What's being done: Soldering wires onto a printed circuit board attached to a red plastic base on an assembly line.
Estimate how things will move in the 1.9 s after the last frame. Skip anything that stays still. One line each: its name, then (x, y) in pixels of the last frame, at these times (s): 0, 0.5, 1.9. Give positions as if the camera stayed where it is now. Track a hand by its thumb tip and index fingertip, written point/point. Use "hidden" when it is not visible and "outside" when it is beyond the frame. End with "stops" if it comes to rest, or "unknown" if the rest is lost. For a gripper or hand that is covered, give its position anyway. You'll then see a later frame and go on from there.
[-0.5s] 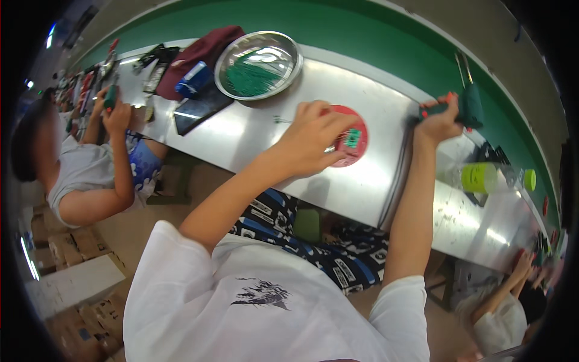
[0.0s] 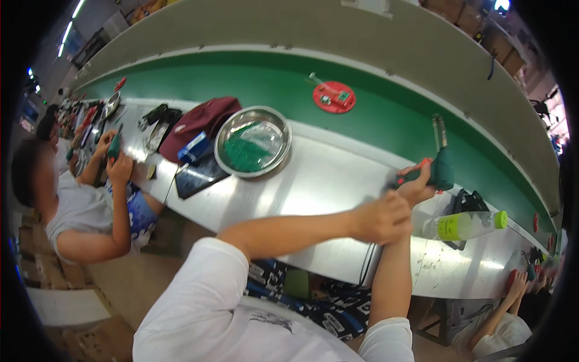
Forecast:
left hand: (396, 230)/(404, 224) (399, 205)/(389, 204) (414, 201)/(399, 207)
right hand: (427, 163)/(426, 162) (413, 167)/(414, 164) (437, 190)/(435, 179)

